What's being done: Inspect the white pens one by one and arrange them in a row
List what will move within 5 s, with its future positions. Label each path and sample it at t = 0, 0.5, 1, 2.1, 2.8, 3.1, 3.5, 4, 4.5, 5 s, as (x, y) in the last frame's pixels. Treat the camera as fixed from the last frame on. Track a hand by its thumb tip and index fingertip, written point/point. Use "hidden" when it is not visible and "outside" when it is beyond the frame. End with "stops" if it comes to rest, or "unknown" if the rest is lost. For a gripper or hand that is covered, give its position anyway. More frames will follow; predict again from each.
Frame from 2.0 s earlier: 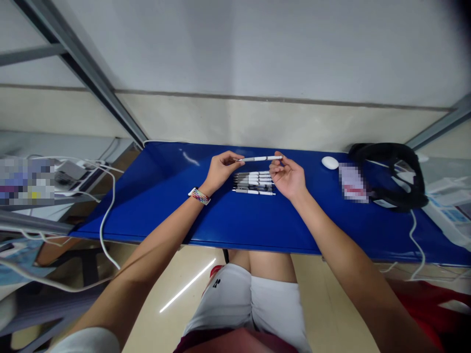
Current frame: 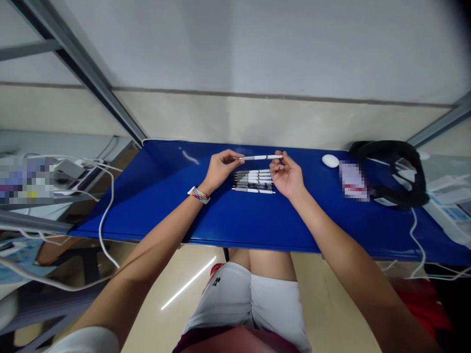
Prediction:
white pen with grey grip: (261, 157) (262, 156) (262, 157) (255, 166) stops
left hand: (246, 161)/(243, 158) (246, 161)/(243, 158) (246, 162)/(243, 158) (240, 168)/(243, 168) (240, 169)/(243, 171) (240, 168)/(243, 171) (239, 157)/(246, 160) (239, 156)/(248, 165) (239, 158)/(246, 164) (237, 156)/(243, 162)
right hand: (280, 150)/(279, 153) (285, 153)/(280, 150) (283, 155)/(280, 151) (271, 167)/(263, 166) (272, 170)/(265, 168) (271, 169)/(265, 166) (264, 168)/(261, 159) (264, 168)/(259, 162) (260, 171)/(256, 169) (246, 196)/(245, 198)

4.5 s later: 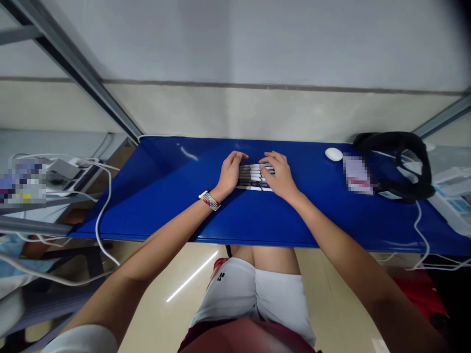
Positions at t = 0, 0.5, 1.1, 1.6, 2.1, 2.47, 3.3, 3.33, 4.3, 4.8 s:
white pen with grey grip: (255, 188) (254, 190) (253, 183) (258, 159) (257, 155) (258, 156) (258, 155) (257, 155) (261, 150) (261, 150)
left hand: (240, 153)/(248, 160) (239, 151)/(245, 158) (246, 153)/(248, 165) (250, 159)/(251, 160) (246, 156)/(247, 156) (246, 156)/(246, 163) (243, 151)/(244, 157) (244, 153)/(244, 155) (235, 146)/(235, 155) (233, 144)/(233, 157)
right hand: (262, 167)/(258, 165) (249, 192)/(248, 195) (253, 185)/(254, 187) (272, 155)/(273, 158) (273, 155)/(274, 155) (273, 156)/(274, 153) (274, 156)/(276, 154) (274, 157)/(276, 154) (286, 150)/(287, 151) (289, 151)/(290, 150)

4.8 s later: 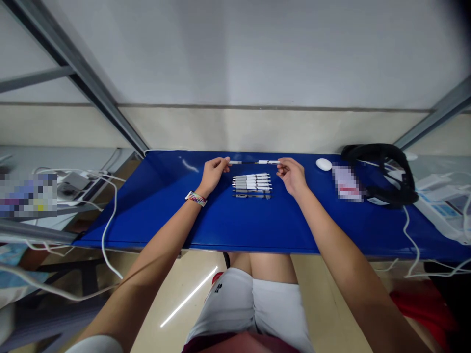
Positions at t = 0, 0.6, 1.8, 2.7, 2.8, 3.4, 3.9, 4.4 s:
left hand: (230, 157)/(230, 168) (229, 156)/(230, 167) (241, 168)/(239, 166) (240, 167)/(242, 166) (241, 169)/(241, 168) (242, 167)/(240, 165) stops
right hand: (280, 162)/(282, 161) (280, 162)/(281, 161) (268, 166)/(268, 166) (267, 166)/(268, 166) (267, 167)/(268, 166) (273, 161)/(269, 160) (274, 159)/(270, 160) (275, 159)/(273, 158)

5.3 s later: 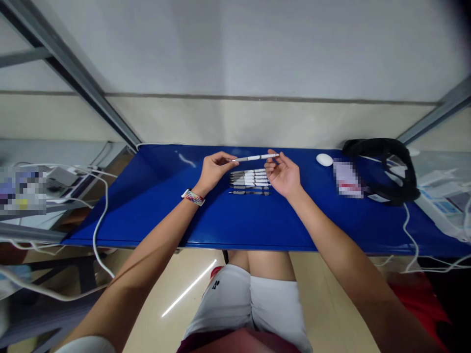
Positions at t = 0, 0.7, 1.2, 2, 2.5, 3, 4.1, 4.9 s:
white pen with grey grip: (256, 157) (258, 158) (258, 160) (251, 160) (249, 168) (250, 169) stops
left hand: (240, 163)/(237, 160) (240, 163)/(238, 161) (241, 165)/(239, 161) (237, 162)/(236, 159) (233, 169)/(238, 168) (235, 169)/(238, 172) (237, 163)/(244, 166) (236, 163)/(243, 170)
right hand: (276, 152)/(273, 152) (279, 149)/(274, 153) (281, 145)/(273, 155) (267, 159)/(268, 156) (264, 165)/(260, 167) (264, 168)/(259, 168) (257, 170)/(251, 168) (257, 170)/(252, 171)

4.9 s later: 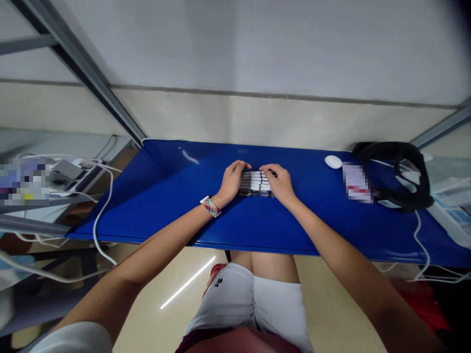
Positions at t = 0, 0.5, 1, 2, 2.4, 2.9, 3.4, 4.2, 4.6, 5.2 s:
dark translucent pen: (255, 194) (254, 195) (255, 198) (258, 164) (258, 163) (255, 164) (256, 160) (258, 159) stops
left hand: (243, 162)/(250, 170) (232, 153)/(240, 160) (229, 151)/(236, 159) (252, 166)/(249, 164) (247, 163)/(247, 163) (243, 155)/(240, 170) (248, 163)/(245, 158) (242, 158)/(241, 160) (237, 156)/(238, 154) (237, 155)/(237, 159)
right hand: (265, 170)/(259, 171) (255, 190)/(255, 194) (255, 201)/(256, 199) (277, 158)/(272, 163) (271, 162)/(273, 163) (269, 163)/(270, 163) (273, 162)/(273, 160) (276, 162)/(277, 160) (286, 159)/(287, 158) (288, 155)/(290, 157)

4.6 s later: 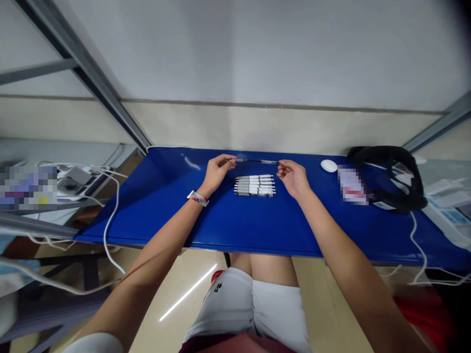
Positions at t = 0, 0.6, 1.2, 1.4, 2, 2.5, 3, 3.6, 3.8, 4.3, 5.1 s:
left hand: (235, 161)/(237, 159) (236, 160)/(236, 164) (241, 161)/(239, 171) (241, 160)/(238, 176) (243, 164)/(245, 158) (244, 167)/(243, 162) (245, 170)/(243, 167) stops
right hand: (282, 163)/(283, 163) (284, 160)/(286, 162) (277, 162)/(278, 164) (270, 167)/(271, 165) (271, 166)/(271, 166) (271, 167)/(271, 167) (273, 167)/(273, 165) (277, 162)/(273, 159) (277, 162)/(275, 160) (278, 163)/(272, 160) (280, 159)/(273, 159)

